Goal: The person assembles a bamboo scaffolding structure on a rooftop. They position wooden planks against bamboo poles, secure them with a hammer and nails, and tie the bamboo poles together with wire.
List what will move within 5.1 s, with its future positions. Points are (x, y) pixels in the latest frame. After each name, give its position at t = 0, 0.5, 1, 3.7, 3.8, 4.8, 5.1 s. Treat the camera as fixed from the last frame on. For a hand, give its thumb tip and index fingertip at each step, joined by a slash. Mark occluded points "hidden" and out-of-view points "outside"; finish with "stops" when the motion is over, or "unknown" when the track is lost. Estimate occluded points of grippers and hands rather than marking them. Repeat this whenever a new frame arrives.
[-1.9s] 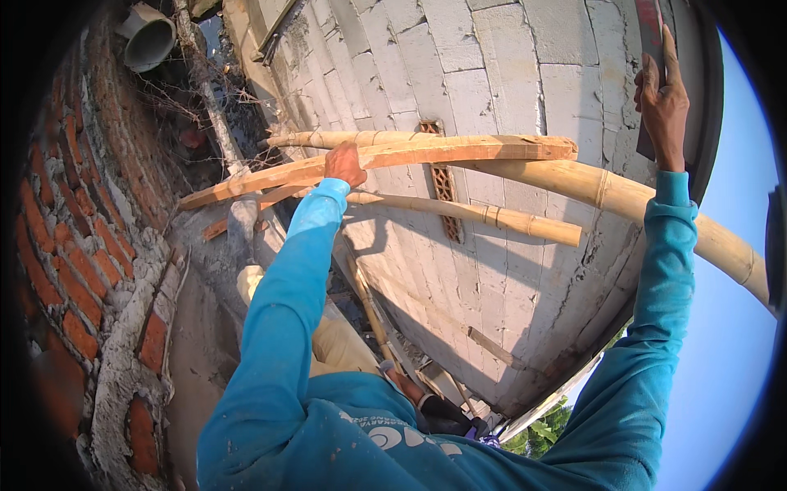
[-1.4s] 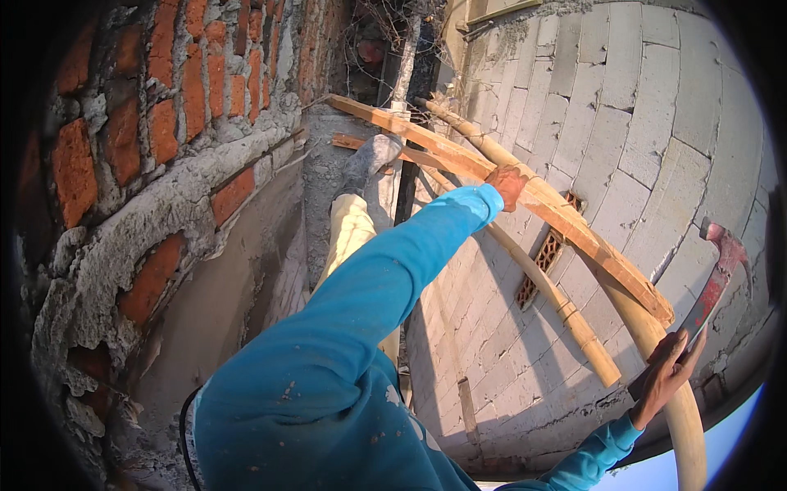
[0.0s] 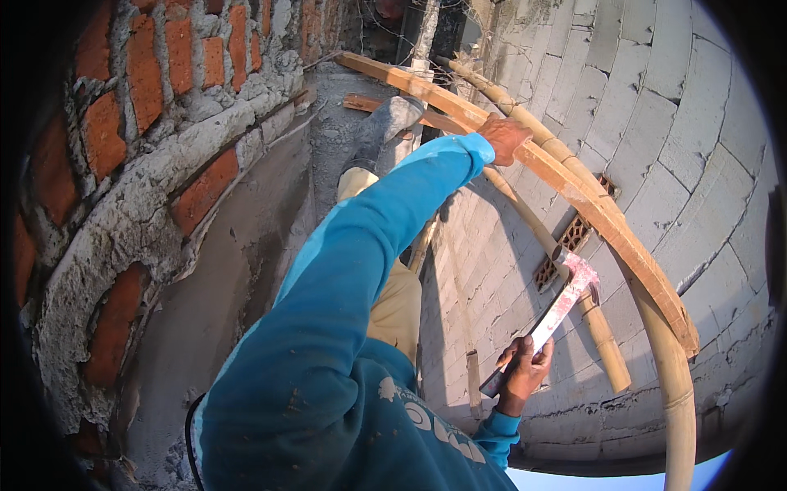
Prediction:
red claw hammer: (552, 317) (500, 371) (439, 372) (618, 233) (611, 212) (417, 42) (467, 45)
long wooden plank: (535, 157) (560, 177) (593, 181) (535, 125) (531, 123) (528, 122) (544, 130)
left hand: (506, 155)/(525, 139) (494, 139)/(514, 127) (493, 138)/(500, 106) (516, 130)/(522, 105) stops
right hand: (530, 336)/(533, 332) (495, 377)/(491, 375) (430, 379)/(426, 375) (594, 245)/(605, 240) (587, 229)/(599, 221) (416, 48)/(419, 49) (461, 58)/(465, 45)

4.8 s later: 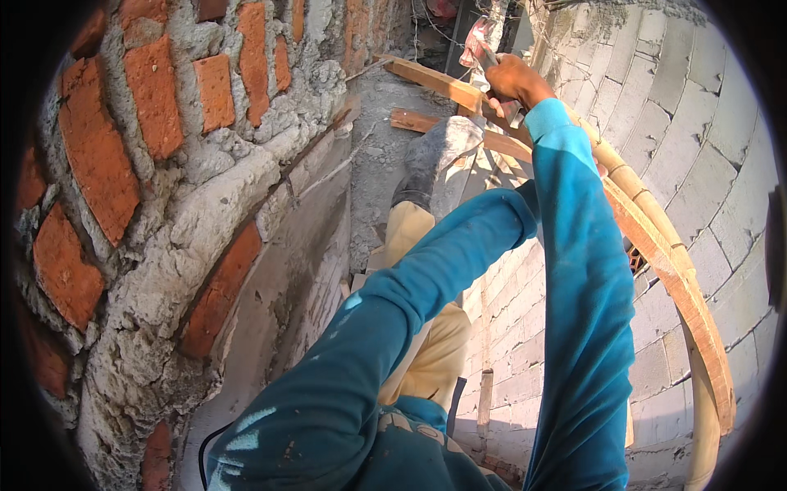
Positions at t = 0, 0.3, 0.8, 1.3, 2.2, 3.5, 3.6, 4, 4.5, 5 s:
red claw hammer: (489, 64) (570, 101) (606, 354) (523, 360) (427, 384) (480, 384) (505, 399) (553, 378) (675, 370) (641, 392)
long wooden plank: (609, 196) (623, 210) (612, 199) (608, 193) (629, 176) (677, 296) stops
left hand: (591, 190)/(605, 166) (590, 192)/(601, 169) (577, 185)/(595, 163) (569, 176)/(589, 154) (558, 155)/(566, 121) (548, 372)/(531, 325) (529, 400)/(506, 363) (558, 370)/(554, 370) (658, 346)/(654, 349) (620, 355)/(616, 357)
right hand: (488, 73)/(490, 73) (564, 123)/(563, 96) (563, 395)/(596, 357) (493, 392)/(516, 367) (412, 398)/(409, 397) (442, 394)/(460, 384) (462, 406)/(482, 395) (420, 349)/(417, 340) (369, 288)/(371, 285) (369, 279)/(368, 276)

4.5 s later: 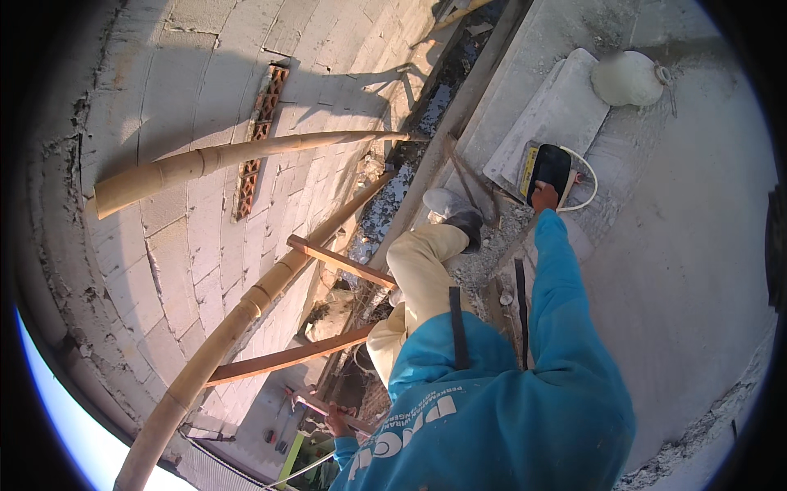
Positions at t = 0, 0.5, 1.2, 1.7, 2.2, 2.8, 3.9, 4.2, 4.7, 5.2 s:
red claw hammer: (327, 411) (344, 420) (355, 418) (359, 412) (377, 359) (372, 340) (371, 353) (379, 338) (391, 321) (401, 314)
long wooden plank: (289, 357) (289, 357) (289, 357) (289, 357) (289, 357) (289, 357) (321, 295) (357, 292) (365, 298) (371, 306)
metal nail: hidden hidden hidden hidden (423, 260) (373, 331) hidden hidden hidden hidden
left hand: (330, 402)/(337, 408) (347, 409)/(352, 414) (355, 410)/(361, 415) (364, 402)/(369, 408) (384, 354)/(369, 348) (372, 338)/(371, 331) (385, 317)/(386, 313) (388, 312)/(389, 305) stops
right hand: (536, 191)/(536, 183) (536, 185)/(538, 181) (546, 170)/(540, 174) (568, 180)/(573, 182) (422, 248)/(433, 240) (367, 333)/(376, 322) (372, 352)/(371, 347) (379, 339)/(380, 333) (388, 323)/(388, 319) (394, 315)/(398, 311)

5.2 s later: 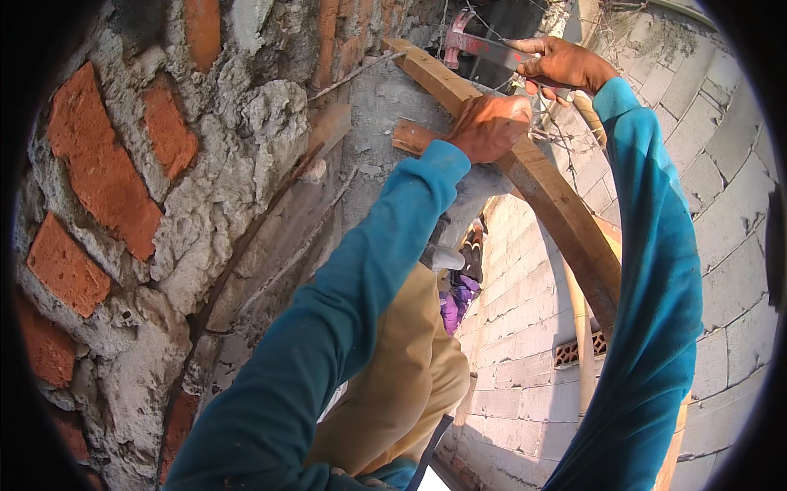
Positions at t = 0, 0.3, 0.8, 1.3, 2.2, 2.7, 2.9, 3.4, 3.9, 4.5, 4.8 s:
red claw hammer: (494, 53) (489, 52) (489, 54) (492, 55) (492, 58) (490, 57) (490, 59) (486, 57) (509, 31) (490, 20) (457, 26)
long wooden plank: (568, 221) (560, 213) (551, 198) stops
metal nail: hidden hidden (513, 87) (417, 20) (407, 35) stops
left hand: (531, 128)/(521, 125) (529, 123)/(520, 126) (502, 88)/(497, 84) (419, 13)/(416, 14) (408, 30)/(407, 37) (408, 28)/(409, 36) (406, 29)/(408, 36) (401, 37)/(396, 34) (409, 31)/(410, 35) stops
right hand: (517, 69)/(505, 47) (513, 67)/(507, 47) (519, 79)/(510, 56) (516, 81)/(507, 54) (520, 87)/(508, 60) (516, 84)/(505, 55) (513, 82)/(504, 53) (511, 82)/(501, 54) (510, 47)/(505, 21) (489, 8)/outside (475, 45)/(459, 1)

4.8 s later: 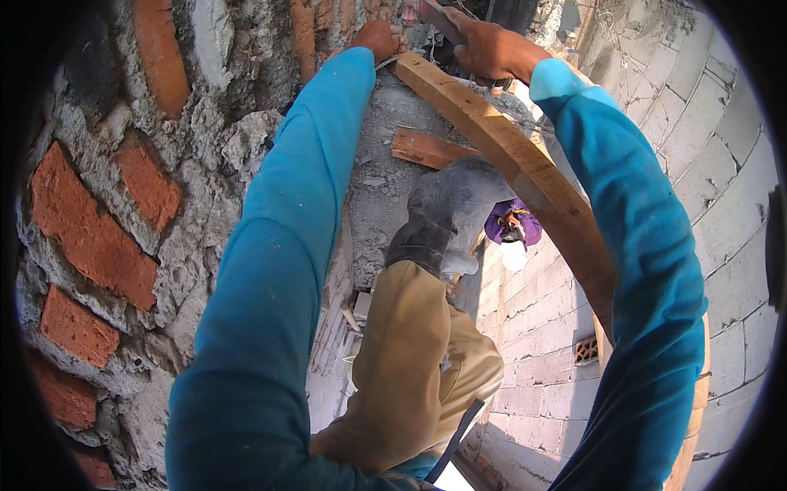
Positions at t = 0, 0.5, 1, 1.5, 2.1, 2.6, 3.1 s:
red claw hammer: (445, 25) (476, 61) (484, 58) (479, 48) (447, 12) outside hidden
long wooden plank: (558, 211) (558, 211) (558, 211) (563, 194) (566, 197) (559, 196) (565, 200)
left hand: (401, 36)/(402, 38) (403, 36)/(401, 36) (500, 120)/(495, 106) (504, 120)/(504, 108) stops
right hand: (466, 43)/outside (495, 93)/(487, 54) (509, 95)/(506, 61) (503, 76)/(498, 44) (464, 26)/outside outside unknown

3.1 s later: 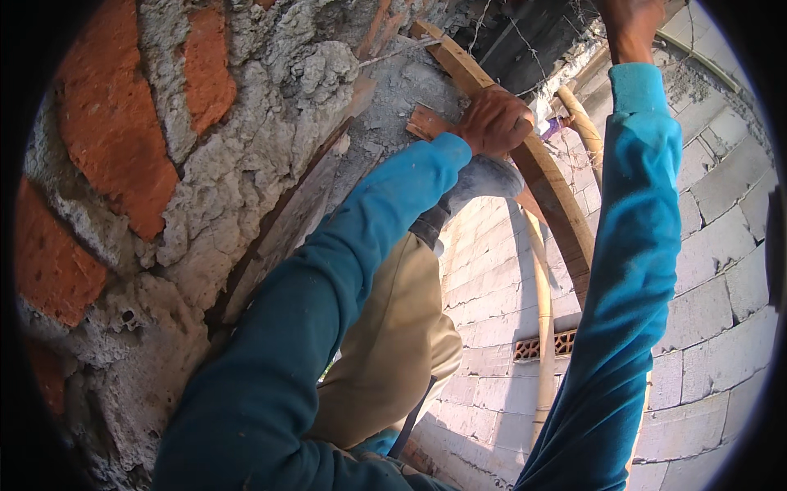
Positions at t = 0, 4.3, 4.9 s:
long wooden plank: (559, 209) (578, 232) (583, 239)
left hand: (523, 124)/(525, 120) (524, 120)/(514, 109) (518, 122)/(515, 114)

